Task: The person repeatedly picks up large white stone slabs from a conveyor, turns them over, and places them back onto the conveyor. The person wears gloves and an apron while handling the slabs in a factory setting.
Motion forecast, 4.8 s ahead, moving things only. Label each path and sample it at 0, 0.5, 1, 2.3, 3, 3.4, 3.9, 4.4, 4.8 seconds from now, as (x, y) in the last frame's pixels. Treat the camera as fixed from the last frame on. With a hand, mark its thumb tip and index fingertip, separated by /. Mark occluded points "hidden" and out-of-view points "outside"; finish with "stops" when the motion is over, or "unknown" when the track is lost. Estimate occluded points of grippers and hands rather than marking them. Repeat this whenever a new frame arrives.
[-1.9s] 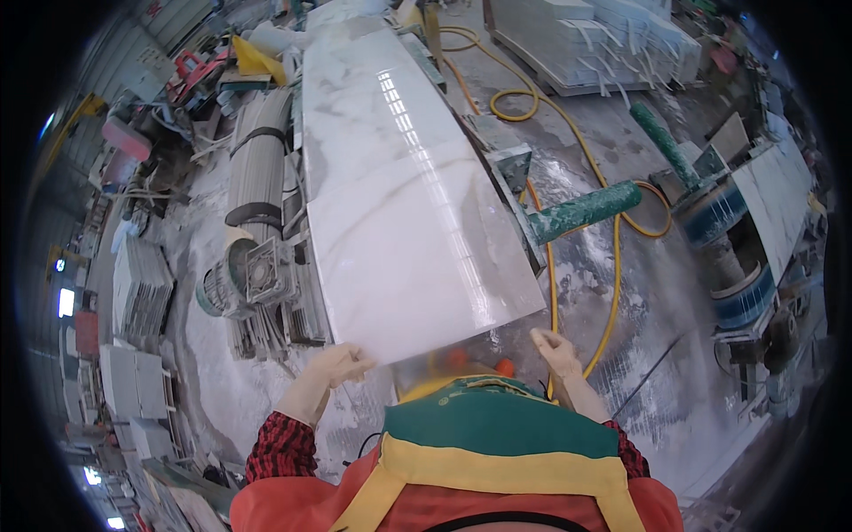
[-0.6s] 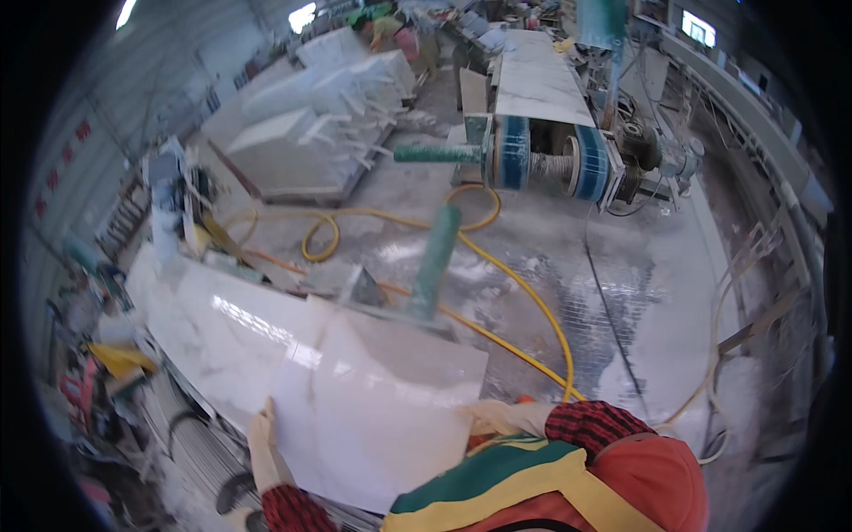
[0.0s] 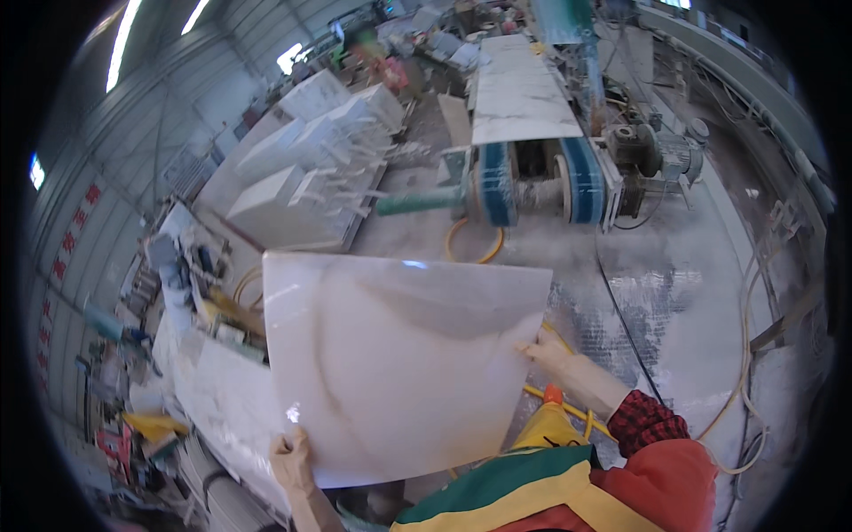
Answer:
white marble slab with brown patch: (399, 366) (507, 272) (530, 216) (527, 181) (529, 178) (527, 175) (523, 159) (528, 162) (527, 168)
left hand: (296, 428)/(296, 451) (417, 313)/(427, 326) (457, 230)/(458, 249) (468, 197)/(470, 216) (468, 197)/(466, 215) (468, 199)/(465, 214) (476, 190)/(467, 191) (510, 176)/(501, 162) (485, 201)/(475, 187)
right hand: (512, 345)/(513, 339) (575, 224)/(578, 223) (594, 195)/(601, 204) (602, 217)/(611, 226) (601, 215)/(607, 222) (598, 208)/(606, 222) (594, 194)/(606, 176) (559, 173)/(566, 155) (533, 196)/(532, 179)

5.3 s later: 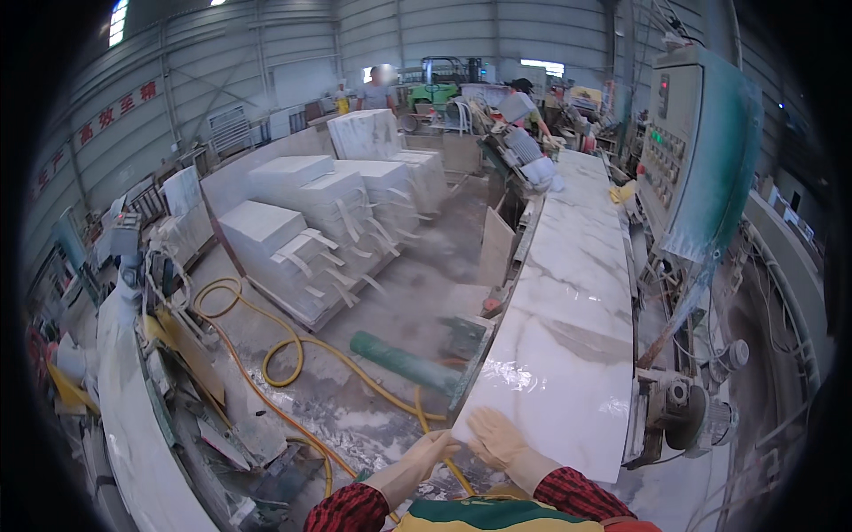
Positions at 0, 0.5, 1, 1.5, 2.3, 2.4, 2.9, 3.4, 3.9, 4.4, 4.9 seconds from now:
white marble slab with grey veins: (149, 472) (149, 472) (149, 472) (149, 472) (149, 472) (149, 472) (192, 531) outside outside (204, 531) (217, 531)
left hand: (452, 430)/(461, 436) (408, 434)/(415, 436) outside/(236, 530) outside outside outside outside/(231, 529) outside/(233, 531) outside/(226, 518) (241, 531)/(238, 524) outside
right hand: (472, 442)/(472, 418) (547, 459)/(545, 438) (613, 466)/(615, 452) (604, 498)/(606, 489) outside outside outside outside (474, 527)/(482, 522) outside outside

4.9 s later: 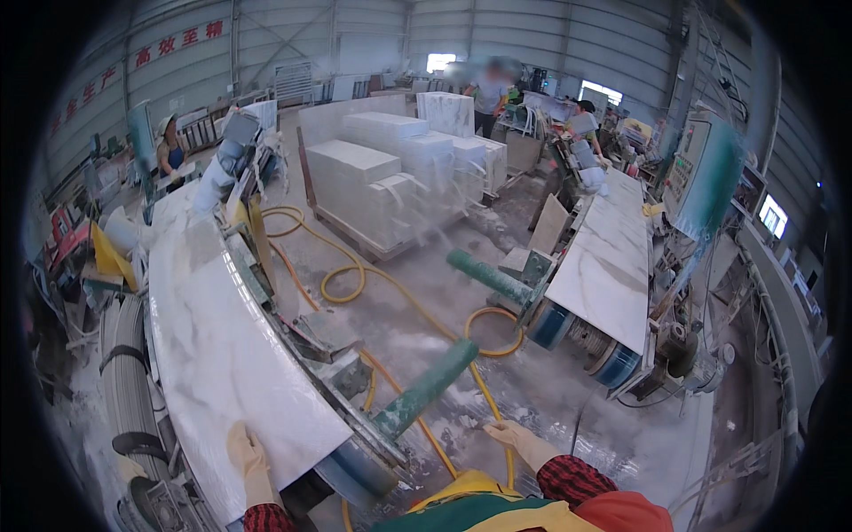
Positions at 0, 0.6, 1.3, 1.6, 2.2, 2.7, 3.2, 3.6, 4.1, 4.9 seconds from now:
white marble slab with grey veins: (253, 419) (260, 423) (247, 427) (239, 443) (240, 442) (249, 433) (241, 430) (238, 430) (249, 443) (265, 472)
left hand: (247, 432)/(241, 422) (248, 443)/(243, 436) (255, 447)/(253, 441) (263, 451)/(255, 440) (228, 453)/(214, 436) (227, 463)/(213, 444) (232, 465)/(216, 446) (232, 472)/(217, 454) stops
right hand: (483, 430)/(486, 428) (408, 432)/(404, 430) (328, 458)/(320, 437) (333, 457)/(326, 436) (323, 447)/(320, 419) (298, 416)/(292, 392) (286, 381)/(284, 359) (268, 359)/(268, 337) (287, 392)/(294, 366) (361, 469)/(364, 446)

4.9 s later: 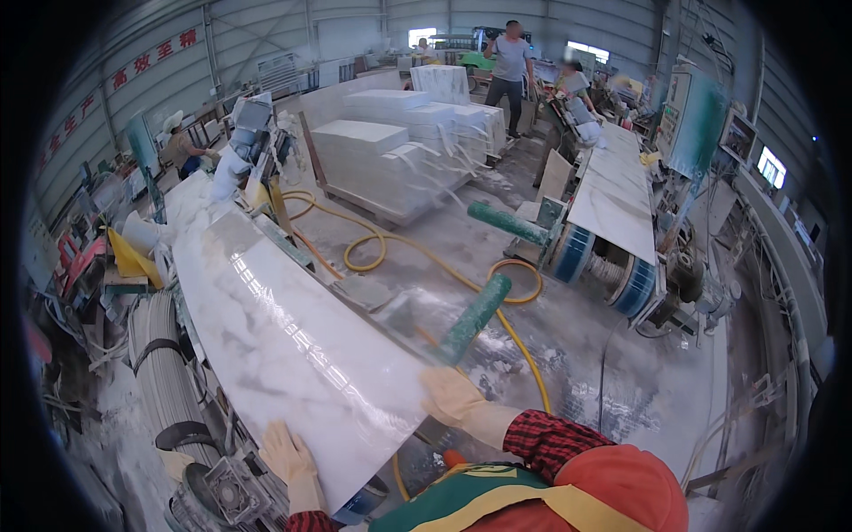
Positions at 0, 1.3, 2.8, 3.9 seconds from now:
white marble slab with grey veins: (339, 415) (348, 414) (358, 420) (348, 418)
left hand: (295, 438)/(279, 422) (323, 469)/(309, 453) (341, 482)/(324, 463) (278, 395)/(267, 374)
right hand: (427, 402)/(426, 379) (445, 413)/(442, 389) (440, 431)/(455, 433) (431, 443)/(445, 449)

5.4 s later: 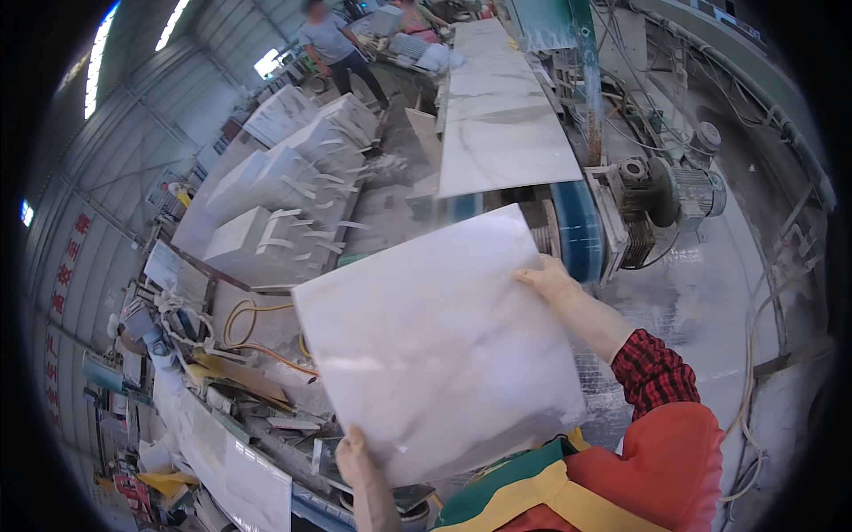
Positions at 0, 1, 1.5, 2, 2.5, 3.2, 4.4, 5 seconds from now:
white marble slab with grey veins: (439, 343) (522, 272) (519, 254) (522, 253) (517, 246) (511, 229) (511, 217) (512, 201)
left hand: (349, 425)/(366, 431) (438, 303)/(438, 317) (440, 282)/(439, 298) (442, 284)/(434, 297) (437, 284)/(431, 275) (480, 240)/(471, 222) (478, 219)/(472, 202) (478, 189)/(469, 175)
right hand: (515, 277)/(526, 267) (616, 309)/(617, 317) (605, 286)/(616, 297) (609, 295)/(627, 298) (608, 258)/(611, 239) (545, 221)/(552, 197) (522, 192)/(530, 168) (521, 188)/(529, 165)

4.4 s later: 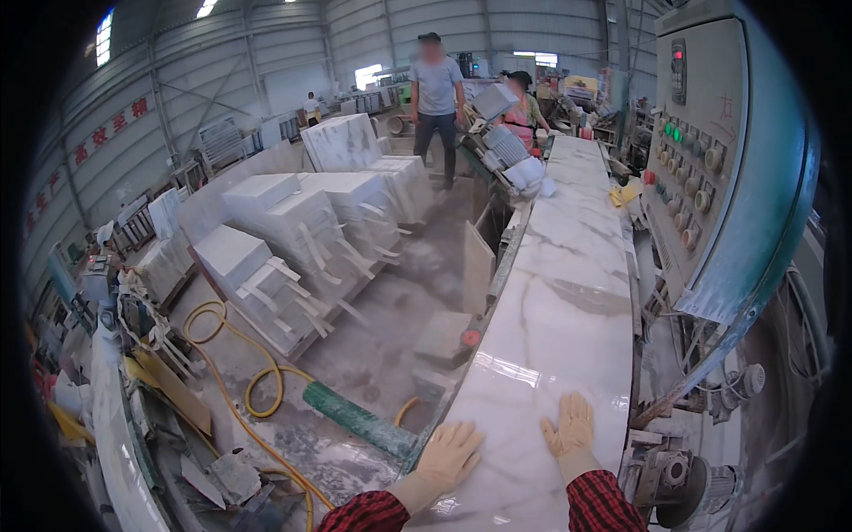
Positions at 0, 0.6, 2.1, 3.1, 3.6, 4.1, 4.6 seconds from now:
white marble slab with grey veins: (516, 459) (528, 438) (529, 435) (537, 428) (533, 420) (537, 421) (527, 442)
left hand: (478, 456)/(482, 433) (498, 410)/(497, 387) (510, 401)/(512, 378) (519, 401)/(530, 386) (522, 396)/(532, 378) (524, 392)/(532, 376) (492, 448)/(499, 424)
right hand: (545, 423)/(567, 397) (546, 420)/(568, 394) (563, 404)/(572, 387) (568, 393)/(576, 375) (561, 415)/(575, 394) (554, 431)/(572, 408) (562, 415)/(578, 394)

